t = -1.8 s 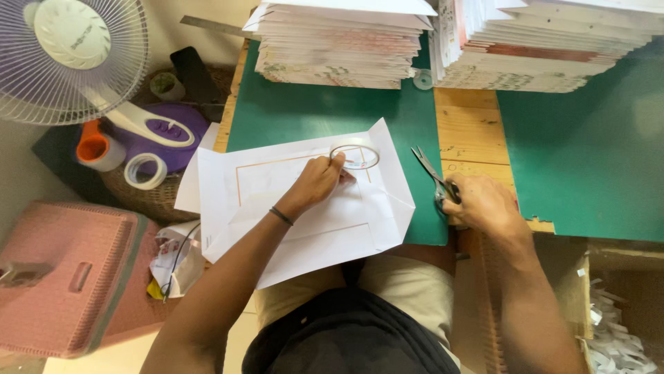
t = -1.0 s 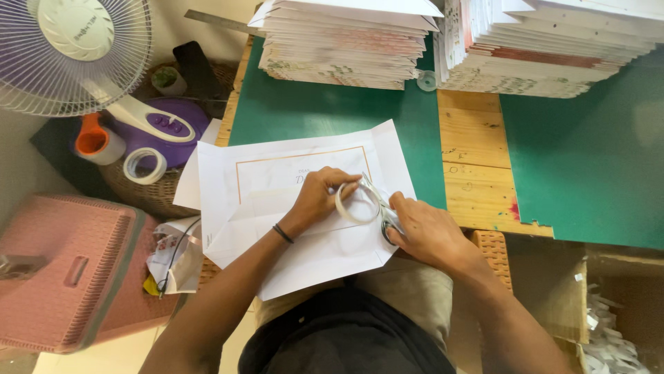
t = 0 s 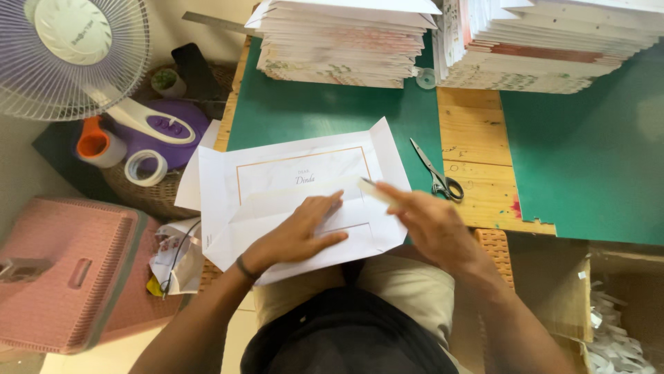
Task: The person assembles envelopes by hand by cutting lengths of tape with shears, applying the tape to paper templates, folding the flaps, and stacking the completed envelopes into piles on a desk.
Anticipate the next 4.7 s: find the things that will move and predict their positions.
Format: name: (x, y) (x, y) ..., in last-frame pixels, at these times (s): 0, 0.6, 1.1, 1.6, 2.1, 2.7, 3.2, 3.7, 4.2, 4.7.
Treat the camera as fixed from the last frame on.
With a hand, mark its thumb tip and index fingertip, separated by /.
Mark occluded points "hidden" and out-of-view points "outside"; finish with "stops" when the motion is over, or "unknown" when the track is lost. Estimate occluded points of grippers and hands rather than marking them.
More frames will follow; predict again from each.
black-handled scissors: (436, 175) (436, 175) (436, 175) (436, 175) (436, 175) (436, 175) (445, 175) (447, 158) (404, 192) (431, 164)
thin roll of white tape: (380, 193) (392, 187) (383, 197) (372, 222) (388, 228) (413, 231) (399, 194) (391, 180) (386, 175) (390, 236)
white printed envelope: (303, 201) (319, 146) (316, 148) (319, 149) (320, 149) (322, 153) (325, 146) (318, 147) stops
left hand: (343, 237)/(341, 194) (360, 218)/(344, 177) (343, 205)/(340, 185) (263, 205)/(262, 196) (271, 211)/(260, 193) (321, 213)/(328, 204) (384, 185)/(380, 196) (382, 173)/(371, 198) (377, 169)/(370, 194) (382, 218)/(375, 217)
right hand: (395, 213)/(386, 194) (391, 181)/(398, 185) (382, 189)/(390, 190) (373, 202)/(370, 202) (383, 211)/(375, 209) (396, 217)/(389, 206) (449, 190)/(451, 174) (459, 184)/(455, 151) (436, 182)/(420, 175) (423, 181)/(435, 174)

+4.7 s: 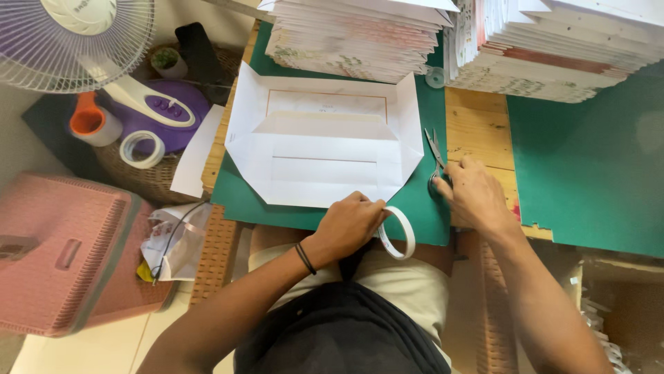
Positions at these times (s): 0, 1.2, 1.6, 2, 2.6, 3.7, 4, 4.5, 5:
black-handled scissors: (439, 164) (395, 177) stops
thin roll of white tape: (395, 233) (427, 134) stops
white printed envelope: (325, 139) (331, 167) (333, 166) (335, 164) (336, 162) (332, 163) (332, 165) (329, 157) (325, 146)
white tape backing strip: hidden hidden hidden hidden hidden hidden hidden (414, 132) (368, 154)
left hand: (388, 214)/(380, 212) (297, 190)/(272, 160) (298, 190)/(274, 165) (297, 190)/(275, 169) (297, 190)/(276, 166) (296, 190)/(275, 171) (296, 189)/(276, 170) (294, 184)/(273, 162) (288, 167)/(267, 119)
right hand: (429, 181)/(441, 174) (282, 140)/(284, 139) (285, 146)/(286, 134) (282, 145)/(282, 133) (278, 145)/(278, 133) (277, 145)/(283, 142) (277, 146)/(286, 146) (461, 96)/(468, 110) (296, 216)/(294, 211)

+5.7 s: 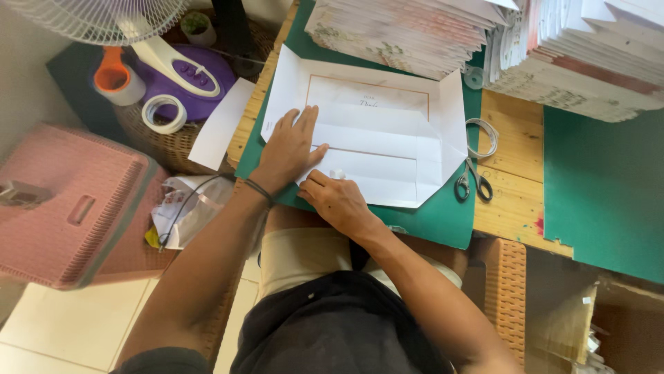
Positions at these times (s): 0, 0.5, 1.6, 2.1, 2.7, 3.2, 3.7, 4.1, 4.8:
white printed envelope: (365, 133) (363, 133) (364, 132) (366, 127) (365, 129) (373, 132) (376, 128) (375, 129) (383, 136)
white rectangular card strip: (221, 125) (221, 125) (221, 125) (221, 125) (221, 125) (221, 125) (220, 108) (225, 110) (392, 136)
left hand: (325, 148)/(313, 107) (323, 151)/(315, 108) (324, 148)/(310, 105) (307, 130)/(300, 102) (274, 108)/(269, 93) (224, 176)/(192, 153) (213, 167)/(207, 159) (220, 172)/(202, 159) (273, 123)/(268, 121)

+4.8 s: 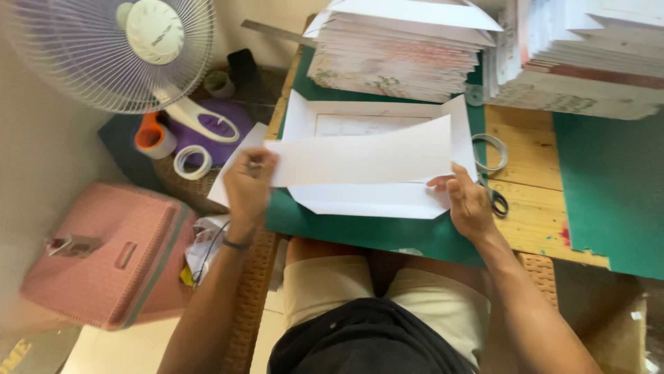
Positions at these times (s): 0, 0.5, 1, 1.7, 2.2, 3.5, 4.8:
white printed envelope: (379, 156) (372, 157) (371, 156) (373, 154) (366, 151) (366, 152) (369, 162)
white rectangular card strip: (361, 158) (372, 169) (370, 171) (377, 170) (368, 170) (373, 170) (365, 177)
left hand: (275, 156)/(271, 155) (308, 188)/(309, 165) (306, 186)/(307, 164) (305, 186)/(307, 164) (374, 206)/(365, 182) (327, 178)/(301, 142) (336, 225)/(313, 173)
right hand: (449, 180)/(440, 163) (436, 187)/(438, 179) (436, 189)/(440, 180) (438, 190)/(442, 181) (436, 185)/(443, 175) (335, 196)/(348, 181) (397, 169)/(398, 158)

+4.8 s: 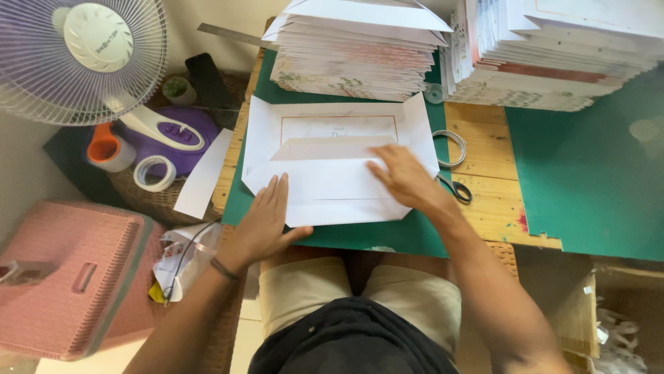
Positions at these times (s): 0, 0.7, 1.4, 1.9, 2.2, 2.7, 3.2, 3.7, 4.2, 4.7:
thin roll of white tape: (448, 149) (448, 149) (448, 149) (448, 149) (448, 149) (448, 149) (448, 149) (448, 149) (428, 168) (383, 212)
white printed envelope: (339, 162) (334, 149) (332, 177) (550, 195) (563, 204) (607, 180) (659, 151) (659, 151) hidden hidden
white printed envelope: (358, 17) (358, 17) (358, 17) (358, 17) (358, 17) (344, 13) (319, 174) (317, 180) (327, 207) (321, 208)
left hand: (311, 226)/(285, 175) (324, 173)/(292, 128) (320, 207)/(297, 163) (293, 178)/(282, 147) (303, 183)/(293, 155) (302, 185)/(295, 163) (275, 183)/(273, 172) (289, 203)/(270, 163) (287, 225)/(285, 186) (310, 207)/(309, 191)
right hand: (369, 166)/(370, 155) (387, 131)/(385, 134) (336, 210)/(349, 180) (516, 193)/(539, 181) (473, 147)/(484, 125) (338, 67)/(361, 39) (377, 207)/(374, 195) (417, 164)/(417, 145) (469, 175)/(452, 171) (406, 210)/(400, 200)

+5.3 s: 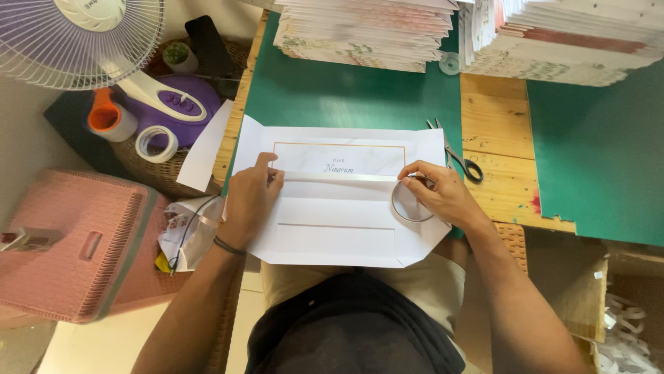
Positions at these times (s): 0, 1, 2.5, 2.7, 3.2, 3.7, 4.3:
black-handled scissors: (456, 158) (456, 158) (400, 203) (399, 187) (442, 148) (464, 154) (464, 154)
thin roll of white tape: (414, 199) (441, 206) (371, 164) (363, 196) (369, 204) (432, 175) (393, 176)
white printed envelope: (337, 195) (345, 196) (313, 196) (312, 196) (312, 195) (315, 183) (336, 130)
left hand: (282, 174)/(274, 156) (295, 157)/(307, 132) (362, 165)/(363, 163) (366, 182)/(364, 175) (370, 191)/(369, 185) (300, 252)/(326, 209) (353, 177)/(350, 161)
right hand: (405, 181)/(401, 180) (427, 187)/(415, 178) (399, 225)/(414, 200) (403, 208)/(410, 187) (426, 179)/(431, 168) (443, 172)/(443, 159) (398, 176)/(400, 173)

